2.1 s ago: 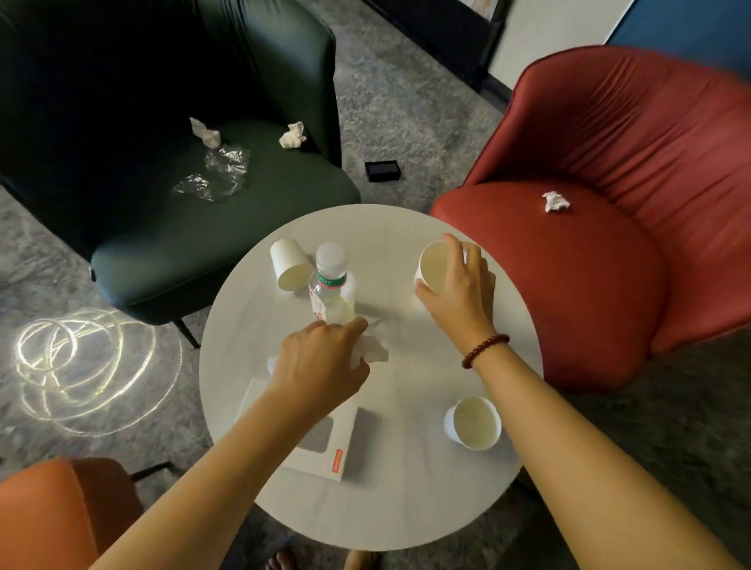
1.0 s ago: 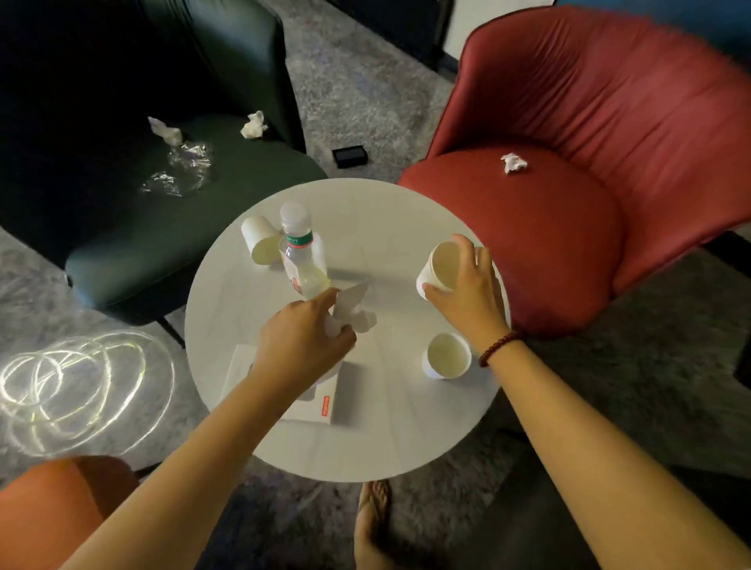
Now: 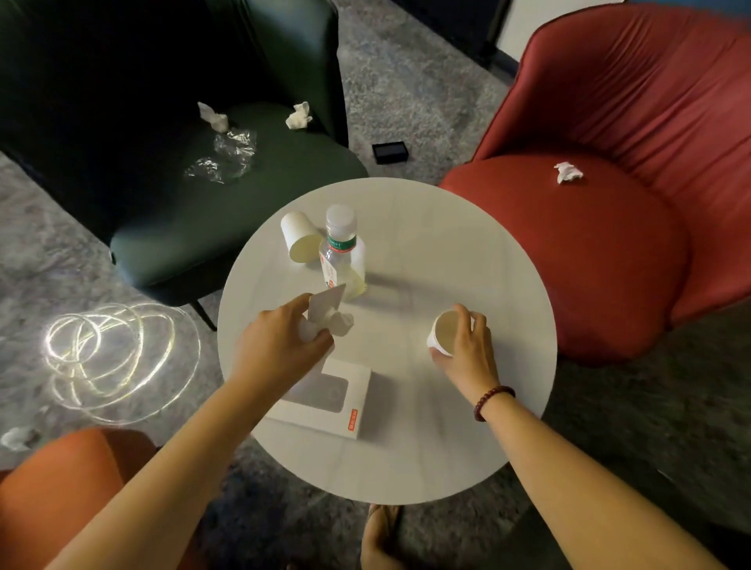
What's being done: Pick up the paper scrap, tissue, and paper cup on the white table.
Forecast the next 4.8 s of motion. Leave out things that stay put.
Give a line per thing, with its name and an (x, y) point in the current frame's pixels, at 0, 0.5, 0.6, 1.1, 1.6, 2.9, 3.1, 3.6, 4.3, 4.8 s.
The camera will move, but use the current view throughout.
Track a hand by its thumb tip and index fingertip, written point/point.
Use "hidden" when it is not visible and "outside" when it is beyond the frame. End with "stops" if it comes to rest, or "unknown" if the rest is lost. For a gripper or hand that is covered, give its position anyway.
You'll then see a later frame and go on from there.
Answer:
white paper scrap and tissue bunch: (325, 314) (274, 272) (267, 253) (244, 196) (285, 208) (379, 307) (375, 315) (351, 331) (665, 402) hidden
white paper cup: (445, 333) (409, 307) (410, 305) (410, 305) (410, 305) (410, 305) (410, 305) (407, 309) outside hidden
white paper cup: (439, 341) (406, 312) (407, 309) (406, 309) (406, 309) (406, 309) (406, 309) (404, 311) (732, 476) hidden
white paper cup: (302, 236) (302, 236) (302, 236) (302, 236) (302, 230) (450, 286) (426, 293) (409, 306) outside hidden
left hand: (332, 323)/(321, 293) (275, 272)/(268, 248) (258, 254)/(259, 233) (229, 198)/(235, 193) (281, 210)/(290, 199) (381, 315)/(390, 304) (383, 324)/(388, 304) (356, 325)/(355, 309) (655, 401)/(656, 359) unknown
right hand: (433, 349)/(455, 307) (394, 327)/(421, 271) (393, 324)/(427, 272) (248, 265)/(267, 247) (293, 241)/(308, 226) (429, 331)/(426, 287) (424, 321)/(416, 289) (393, 324)/(407, 277) (689, 471)/outside unknown

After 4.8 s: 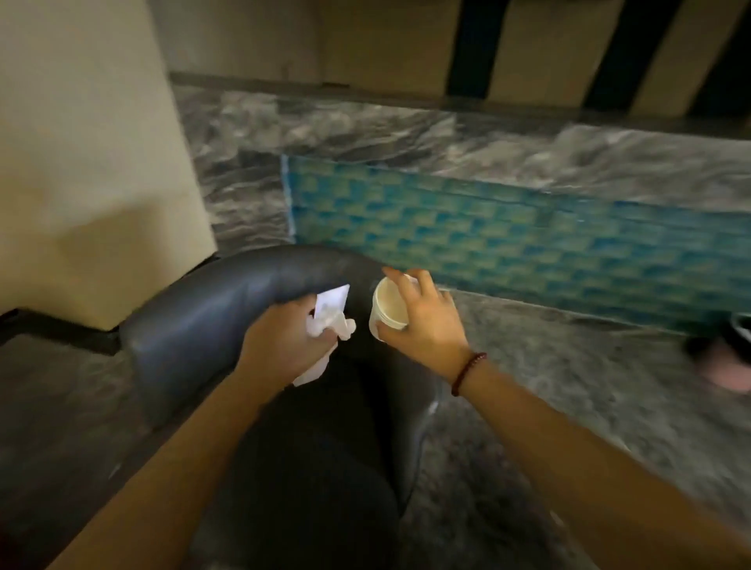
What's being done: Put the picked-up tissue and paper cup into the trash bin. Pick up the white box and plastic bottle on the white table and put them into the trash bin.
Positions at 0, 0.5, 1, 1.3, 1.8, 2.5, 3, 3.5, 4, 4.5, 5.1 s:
white paper scrap and tissue bunch: (330, 317) (591, 226) outside outside outside outside outside outside hidden hidden hidden
white paper cup: (390, 308) (604, 257) outside outside outside outside outside hidden hidden hidden hidden
white paper cup: (385, 314) (597, 263) outside outside outside outside hidden hidden hidden hidden hidden
white paper cup: (392, 303) (610, 252) outside outside outside outside outside hidden hidden hidden hidden
left hand: (336, 322)/(319, 321) (578, 245)/(563, 240) outside outside outside outside outside outside outside outside outside
right hand: (376, 324)/(387, 269) (590, 264)/(609, 234) outside outside outside outside outside outside outside outside outside

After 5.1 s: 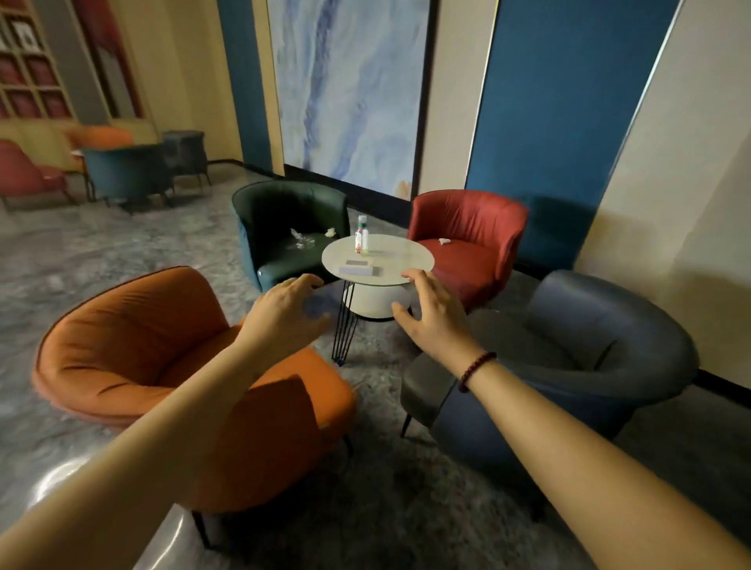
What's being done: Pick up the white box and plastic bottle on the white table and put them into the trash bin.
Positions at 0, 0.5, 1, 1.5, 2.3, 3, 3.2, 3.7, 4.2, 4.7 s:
white box with red logo: (357, 267) (357, 267) (357, 267) (357, 267) (357, 267) (357, 266) (348, 251) (294, 195) (203, 196) (269, 267)
clear plastic bottle: (361, 236) (361, 236) (361, 236) (361, 236) (359, 233) (359, 233) (358, 227) (314, 184) (233, 181) (257, 241)
left hand: (328, 314)/(319, 279) (359, 211)/(353, 194) (368, 192)/(363, 182) (349, 184)/(346, 176) (360, 250)/(356, 247) (360, 274)/(361, 257) (354, 258)/(348, 242) (305, 197)/(285, 190) (219, 184)/(182, 183) (270, 240)/(257, 264)
right hand: (395, 303)/(405, 274) (396, 217)/(400, 204) (395, 193)/(398, 184) (369, 185)/(370, 178) (356, 225)/(357, 219) (356, 225)/(357, 219) (355, 219)/(356, 212) (310, 176)/(309, 165) (223, 172)/(213, 154) (246, 228)/(224, 207)

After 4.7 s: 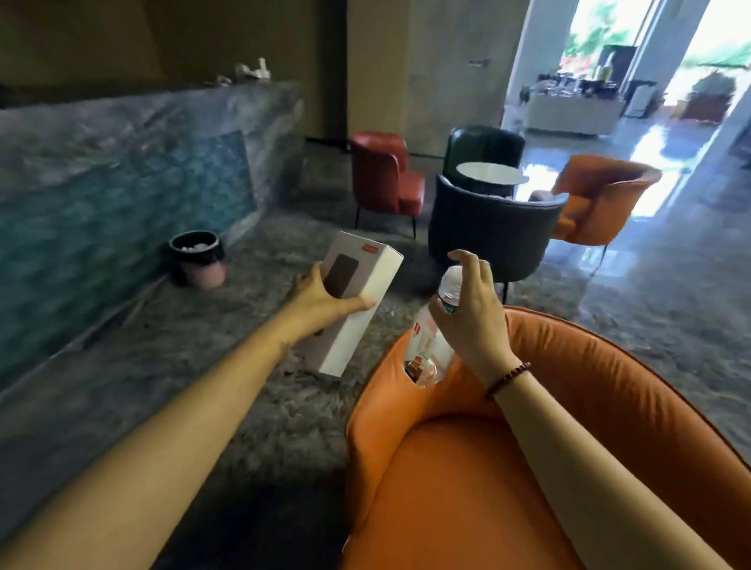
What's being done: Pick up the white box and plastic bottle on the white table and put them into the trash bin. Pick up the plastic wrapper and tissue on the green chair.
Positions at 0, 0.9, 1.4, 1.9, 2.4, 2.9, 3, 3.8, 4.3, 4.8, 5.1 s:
white box with red logo: (346, 299) (102, 206) (105, 160) (115, 145) (148, 168) (167, 220) (171, 228) (183, 234) (184, 237) (184, 237) hidden
clear plastic bottle: (432, 333) (164, 220) (158, 173) (159, 155) (179, 175) (194, 222) (195, 231) (203, 240) (203, 240) (203, 240) hidden
left hand: (375, 300)/(333, 263) (112, 192)/(82, 184) (115, 147)/(93, 145) (123, 134)/(106, 133) (154, 155)/(141, 158) (171, 202)/(157, 210) (174, 210)/(161, 219) (183, 217)/(167, 225) (163, 179)/(148, 178) (104, 128)/(79, 121) (56, 104)/(19, 94)
right hand: (435, 300)/(451, 253) (136, 181)/(135, 153) (136, 141)/(134, 121) (142, 127)/(141, 114) (167, 148)/(167, 141) (182, 194)/(183, 191) (184, 202)/(185, 198) (190, 206)/(192, 203) (167, 172)/(166, 169) (105, 120)/(96, 114) (50, 104)/(33, 94)

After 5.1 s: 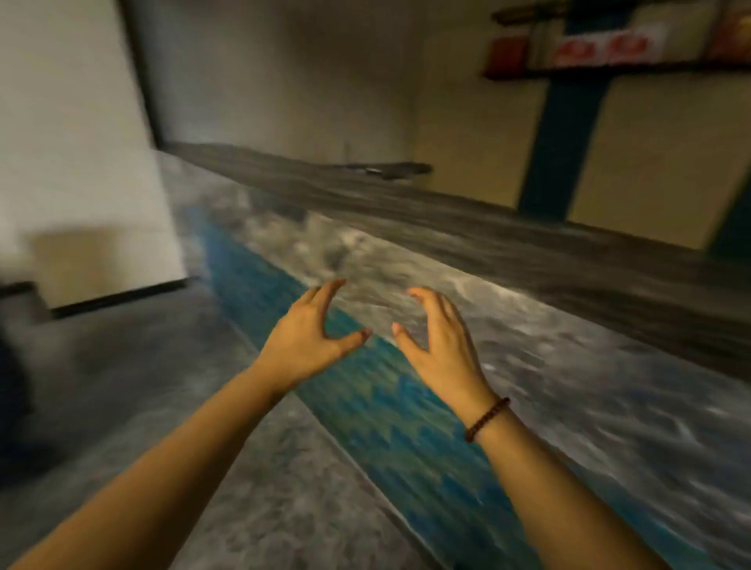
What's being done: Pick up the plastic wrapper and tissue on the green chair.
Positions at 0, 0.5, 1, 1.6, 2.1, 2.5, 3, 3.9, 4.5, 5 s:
left hand: (373, 332)/(348, 277) outside unknown
right hand: (395, 324)/(410, 293) outside outside outside outside unknown

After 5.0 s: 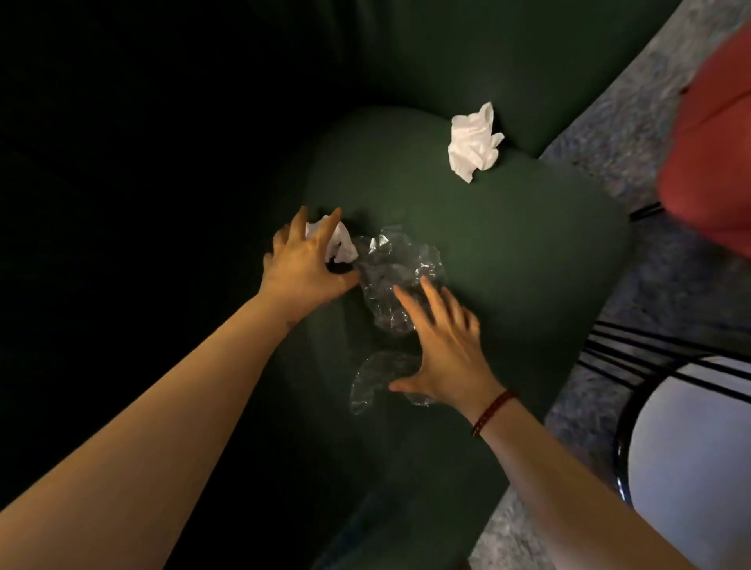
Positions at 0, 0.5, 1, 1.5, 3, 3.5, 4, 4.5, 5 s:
crumpled white tissue: (336, 241) (348, 283) (401, 288) (407, 306) (391, 241) (395, 254) (406, 266) hidden hidden
clear plastic wrapper: (395, 306) (394, 321) (426, 293) (410, 269) (401, 229) (403, 241) (367, 261) (267, 314) hidden
crumpled white tissue: (474, 142) (474, 142) (474, 142) (474, 142) (474, 142) (469, 164) (448, 236) (454, 297) hidden
left hand: (359, 270)/(335, 204) (351, 287)/(348, 265) (440, 305)/(427, 251) (419, 314)/(424, 263) (402, 250)/(395, 230) (406, 264)/(392, 239) (431, 257)/(417, 248) (496, 320)/(483, 238) unknown
right hand: (387, 385)/(397, 282) (410, 342)/(403, 335) (436, 302)/(431, 282) (427, 314)/(428, 271) (455, 189)/(456, 151) (462, 187)/(458, 161) (426, 269)/(440, 246) (466, 297)/(442, 290) unknown

